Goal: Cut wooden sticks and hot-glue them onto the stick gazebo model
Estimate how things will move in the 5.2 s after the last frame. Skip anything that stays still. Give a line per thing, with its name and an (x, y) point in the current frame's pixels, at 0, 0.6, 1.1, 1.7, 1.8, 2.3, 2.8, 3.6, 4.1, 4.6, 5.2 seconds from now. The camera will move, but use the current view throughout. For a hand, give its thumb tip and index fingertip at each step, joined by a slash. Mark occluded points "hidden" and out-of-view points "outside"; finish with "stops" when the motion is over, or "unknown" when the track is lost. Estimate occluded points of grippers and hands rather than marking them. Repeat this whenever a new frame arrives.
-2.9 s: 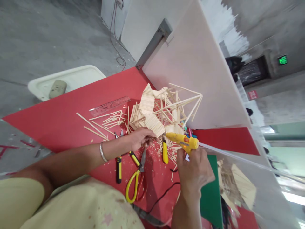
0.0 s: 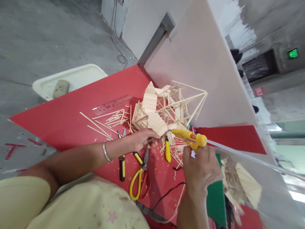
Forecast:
yellow hot glue gun: (192, 138) (191, 138) (191, 138) (191, 138) (190, 137) (190, 139) (188, 187) (165, 172) (166, 175) stops
left hand: (160, 138)/(160, 140) (159, 137)/(159, 140) (160, 137)/(160, 140) (160, 137)/(159, 140) (159, 137)/(159, 140) (161, 140)/(161, 142) (162, 156)/(163, 153) (162, 159)/(156, 158) (160, 160)/(157, 159) (171, 166)/(170, 161) (174, 161)/(171, 156)
right hand: (193, 147)/(198, 144) (193, 147)/(198, 144) (193, 146)/(199, 144) (192, 147)/(197, 142) (192, 147)/(196, 142) (186, 146)/(200, 145) (190, 200)/(190, 202) (182, 201)/(179, 189) unknown

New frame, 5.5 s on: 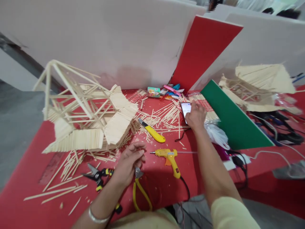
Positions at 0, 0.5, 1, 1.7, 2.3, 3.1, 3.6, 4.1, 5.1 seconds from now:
short wooden stick: hidden hidden hidden (138, 146) (121, 156) hidden hidden hidden hidden
left hand: (143, 151)/(143, 145) (128, 158)/(130, 152) (123, 155)/(126, 150) (118, 163)/(121, 156) (117, 157)/(121, 156) (69, 161)/(70, 163) (70, 171)/(75, 171) (63, 181)/(70, 179) (64, 176)/(69, 173)
right hand: (187, 112)/(190, 101) (152, 117)/(155, 119) (141, 114)/(143, 110) (140, 148)/(138, 147) (126, 158)/(121, 156) (115, 166)/(119, 165) (107, 174)/(109, 170) (92, 170)/(99, 172) (84, 184)/(89, 178)

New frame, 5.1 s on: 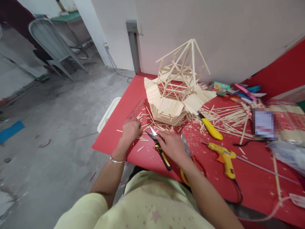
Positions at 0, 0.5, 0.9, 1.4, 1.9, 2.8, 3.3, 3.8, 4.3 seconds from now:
short wooden stick: hidden hidden hidden (150, 126) (176, 125) hidden hidden hidden hidden
left hand: (140, 127)/(140, 128) (137, 122)/(137, 124) (134, 127)/(135, 128) (147, 131)/(148, 131) (169, 131)/(169, 127) (137, 118)/(137, 120) (137, 119)/(137, 119) unknown
right hand: (158, 136)/(157, 135) (161, 138)/(158, 137) (159, 140)/(157, 139) (156, 138)/(153, 134) (173, 131)/(170, 130) (164, 133)/(163, 133) (164, 134)/(161, 133) (162, 137)/(159, 134) (172, 135)/(167, 135)

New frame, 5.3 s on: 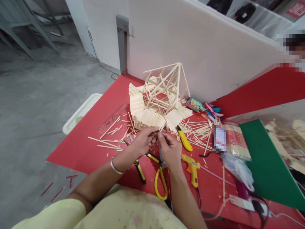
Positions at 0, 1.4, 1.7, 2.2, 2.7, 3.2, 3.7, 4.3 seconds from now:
black and yellow snips: (138, 159) (138, 159) (138, 159) (138, 159) (138, 159) (135, 155) (137, 168) (146, 163)
short wooden stick: (162, 128) (162, 128) (162, 128) (159, 150) (146, 157) (123, 139) (124, 137) (125, 143)
left hand: (159, 128)/(158, 133) (158, 130)/(157, 134) (157, 130)/(156, 133) (156, 159)/(158, 156) (145, 162)/(147, 164) (122, 148)/(123, 148) (123, 143)/(123, 146) (127, 144)/(127, 146)
right hand: (160, 135)/(156, 134) (160, 135)/(156, 135) (160, 135)/(156, 134) (162, 160)/(158, 162) (151, 166)/(150, 162) (138, 168)/(147, 150) (151, 176)/(142, 182) (149, 180)/(142, 166)

